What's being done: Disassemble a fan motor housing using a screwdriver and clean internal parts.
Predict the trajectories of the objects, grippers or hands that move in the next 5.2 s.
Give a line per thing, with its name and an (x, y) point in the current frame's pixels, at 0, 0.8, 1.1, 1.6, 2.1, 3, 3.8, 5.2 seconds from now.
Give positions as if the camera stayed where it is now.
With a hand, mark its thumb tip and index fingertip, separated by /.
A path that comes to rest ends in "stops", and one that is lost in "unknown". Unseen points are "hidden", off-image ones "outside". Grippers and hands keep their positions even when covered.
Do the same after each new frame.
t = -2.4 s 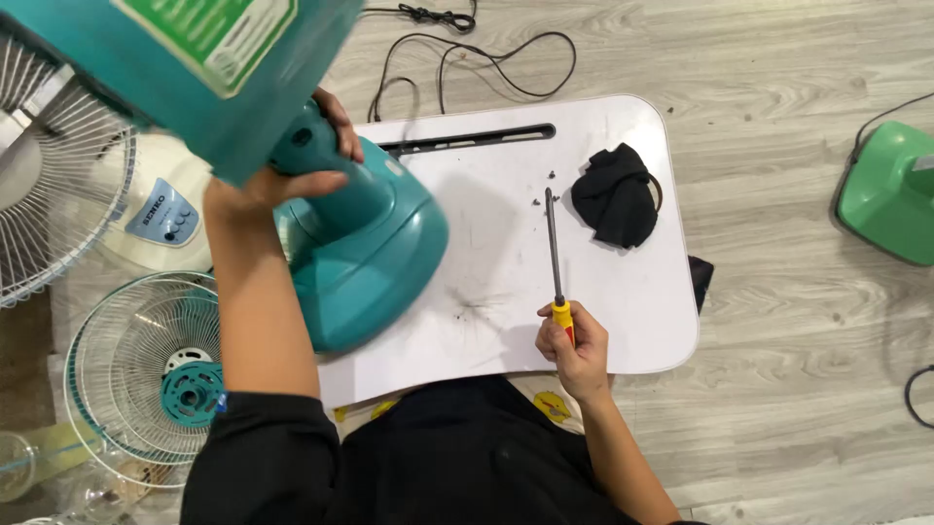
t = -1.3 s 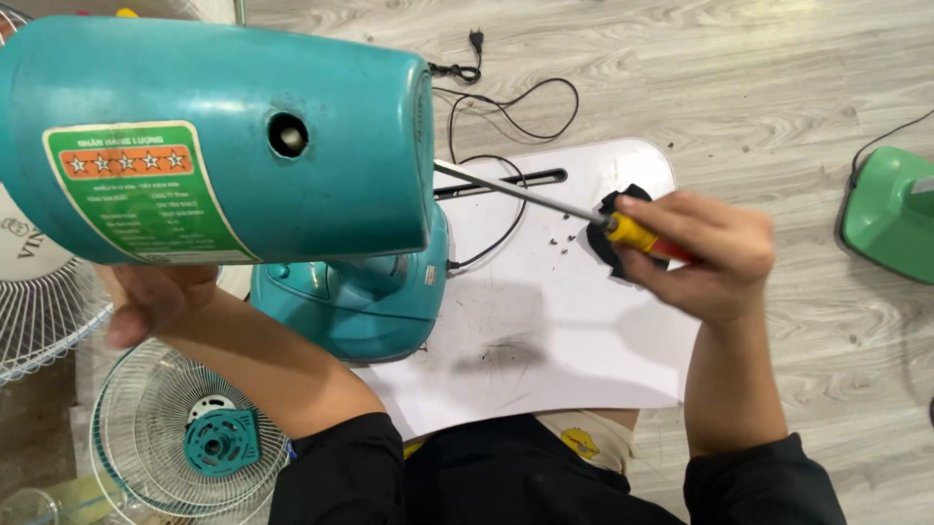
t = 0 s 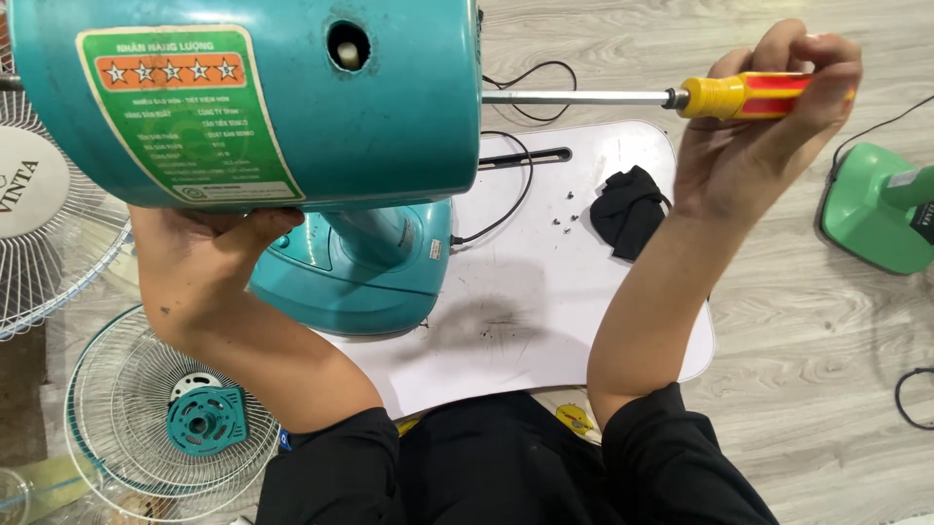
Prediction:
yellow and red screwdriver: (664, 99) (663, 96) (665, 105) (640, 104) (631, 113) (639, 107) (629, 93) (624, 103)
teal motor housing cover: (248, 102) (242, 103) (242, 102) (248, 99) (272, 75) (288, 81) (238, 68) (238, 68)
left hand: (289, 222)/(231, 151) (280, 223)/(217, 149) (279, 227)/(224, 154) (282, 229)/(239, 170) (298, 220)/(266, 159) (312, 219)/(276, 155) (618, 208)/(601, 84) (568, 103)/(556, 20)
right hand: (846, 95)/(807, 55) (858, 135)/(824, 59) (763, 137)/(852, 48) (700, 119)/(776, 45) (691, 140)/(707, 88) (689, 113)/(685, 72) (650, 101)/(690, 92) (660, 148)/(703, 66)

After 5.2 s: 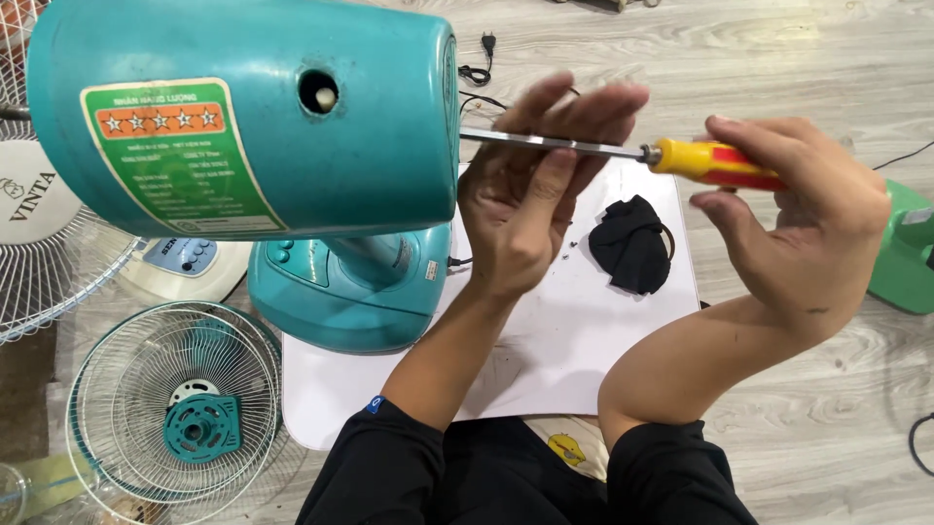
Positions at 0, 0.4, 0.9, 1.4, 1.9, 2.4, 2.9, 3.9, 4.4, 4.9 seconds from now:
yellow and red screwdriver: (635, 152) (632, 147) (618, 147) (617, 158) (610, 154) (614, 159) (620, 157) (609, 161) (613, 184) (638, 155)
teal motor housing cover: (245, 120) (245, 120) (265, 108) (253, 113) (254, 115) (270, 115) (276, 113) (285, 97) (254, 110) (279, 102)
teal fan body with motor: (358, 265) (358, 265) (343, 256) (337, 257) (335, 260) (335, 261) (335, 260) (312, 256) (299, 273) (312, 269)
left hand: (577, 154)/(566, 76) (434, 268)/(427, 81) (386, 229)/(386, 111) (356, 246)/(372, 119) (368, 238)/(369, 116) (372, 240)/(377, 118) (367, 241)/(370, 127) (394, 219)/(383, 147) (346, 226)/(392, 131) (50, 205)/outside
right hand: (670, 198)/(717, 120) (642, 162)/(690, 102) (639, 161)/(640, 116) (603, 150)/(610, 131) (576, 140)/(578, 163) (550, 134)/(553, 136) (533, 134)/(525, 114) (491, 133)/(481, 101) (479, 135)/(459, 115) (489, 132)/(465, 101)

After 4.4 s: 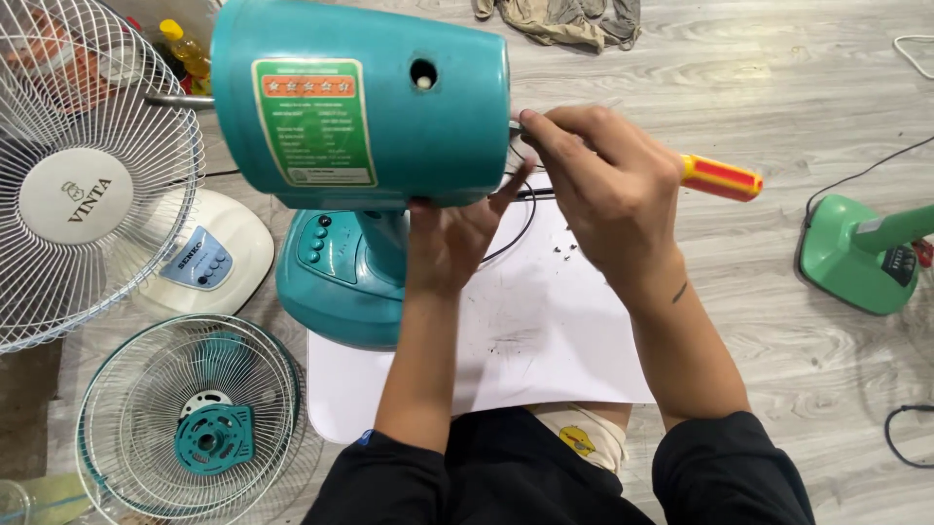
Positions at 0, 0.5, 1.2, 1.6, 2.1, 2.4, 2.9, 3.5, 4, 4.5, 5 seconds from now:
yellow and red screwdriver: (642, 159) (660, 135) (657, 140) (667, 143) (686, 132) (685, 193) hidden hidden (686, 295) (671, 323) (640, 296)
teal motor housing cover: (360, 105) (378, 99) (372, 104) (378, 98) (470, 109) (546, 133) (544, 215) (509, 264) (521, 281) (480, 360) (131, 406)
teal fan body with motor: (376, 245) (391, 239) (388, 244) (391, 244) (388, 218) stops
left hand: (416, 206)/(453, 130) (163, 189)/(7, 143) (245, 182)/(215, 89) (268, 190)/(221, 84) (453, 196)/(368, 103) (561, 221)/(512, 133) (548, 292)/(436, 213) (551, 327)/(445, 253) (544, 332)/(476, 269) (485, 422)/(437, 331) (162, 402)/(31, 469)
right hand: (533, 127)/(521, 109) (540, 125)/(526, 98) (526, 127)/(521, 100) (543, 123)/(542, 128) (547, 199)/(594, 36) (574, 222)/(629, 107) (587, 307)/(634, 212) (663, 271)/(652, 261) (684, 286)/(676, 280) (713, 339)/(699, 311) (616, 306)/(616, 295)

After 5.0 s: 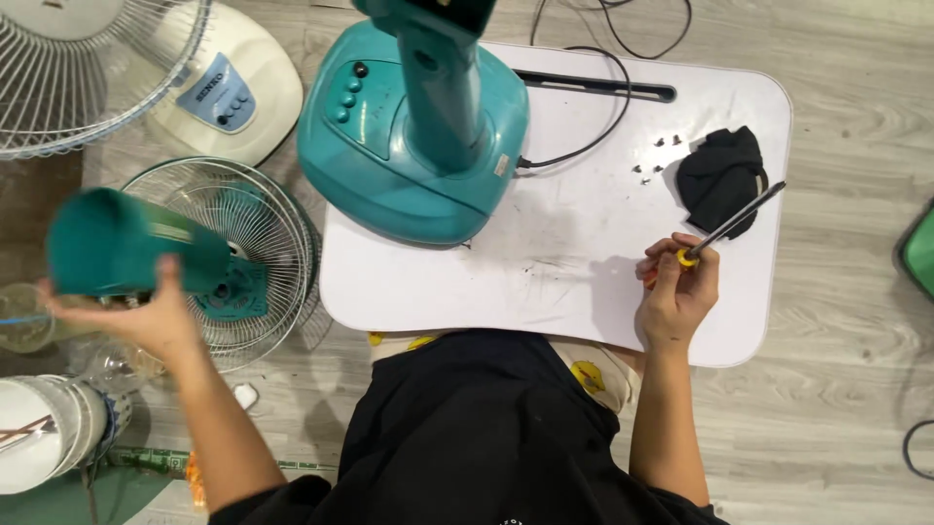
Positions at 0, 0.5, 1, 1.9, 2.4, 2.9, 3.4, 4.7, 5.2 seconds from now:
yellow and red screwdriver: (700, 246) (650, 248) (665, 264) (658, 266) (677, 181) (620, 118) (622, 119) (655, 67) (662, 78)
teal motor housing cover: (139, 248) (161, 267) (154, 284) stops
teal fan body with motor: (430, 95) (430, 95) (430, 95) (426, 71) (449, 66) (457, 84) (442, 99) (451, 68) (451, 72)
left hand: (170, 249)/(39, 289) (205, 285)/(110, 283) (154, 295)/(64, 330) (454, 12)/(428, 10) (517, 37)/outside (514, 51)/outside (487, 88)/(441, 36) (489, 52)/(459, 25) (488, 69)/(420, 37)
right hand: (667, 251)/(672, 238) (640, 264)/(652, 229) (668, 292)/(673, 263) (667, 290)/(674, 269) (699, 207)/(693, 172) (656, 136)/(635, 104) (640, 139)/(654, 86) (682, 35)/(751, 66) (698, 78)/(706, 46)

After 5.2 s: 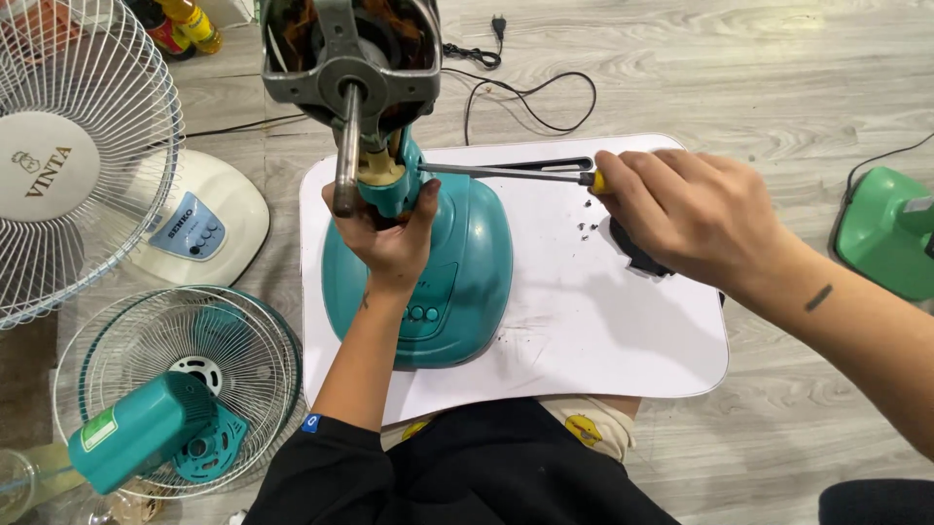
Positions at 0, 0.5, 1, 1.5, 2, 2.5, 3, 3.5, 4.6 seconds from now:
left hand: (433, 188)/(372, 174) (436, 190)/(369, 175) (356, 194)/(356, 167) (350, 194)/(348, 162) (361, 185)/(355, 154) (365, 185)/(362, 153) (366, 179)/(359, 152) (367, 178)/(367, 148) (369, 185)/(369, 146)
right hand: (606, 174)/(604, 152) (615, 183)/(617, 176) (631, 215)/(643, 159) (625, 188)/(619, 159) (632, 204)/(627, 162) (590, 226)/(614, 147) (568, 209)/(581, 157) (583, 175)/(589, 171) (527, 186)/(528, 162)

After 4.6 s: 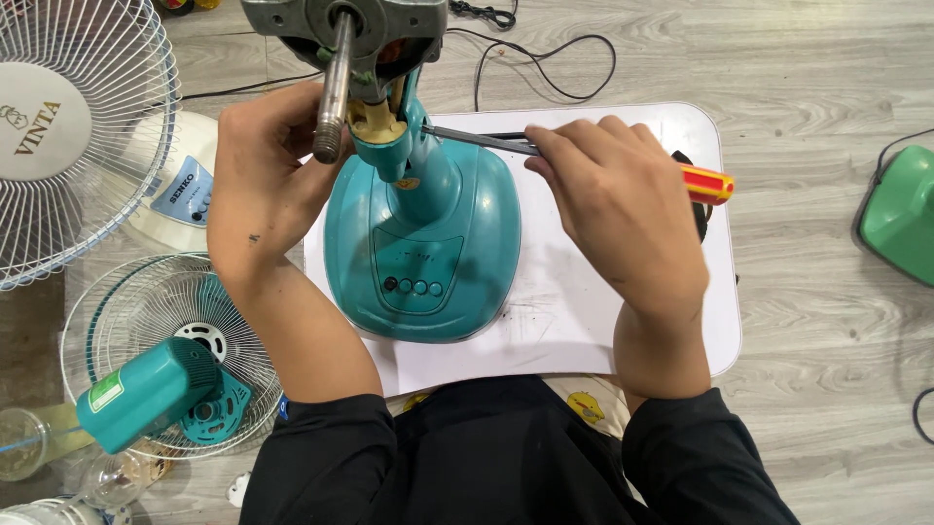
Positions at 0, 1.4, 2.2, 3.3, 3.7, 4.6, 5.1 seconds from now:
yellow and red screwdriver: (584, 160) (583, 162) (590, 159) (578, 179) (569, 175) (559, 175) (617, 205)
left hand: (363, 147)/(363, 104) (363, 141)/(365, 94) (366, 138)/(366, 98) (371, 134)/(372, 100) (355, 152)/(363, 104) (366, 148)/(363, 121) (373, 137)/(349, 90)
right hand: (530, 150)/(531, 123) (502, 143)/(503, 130) (489, 141)/(490, 121) (455, 146)/(458, 123) (471, 161)/(446, 113) (487, 153)/(458, 109) (573, 184)/(557, 150)

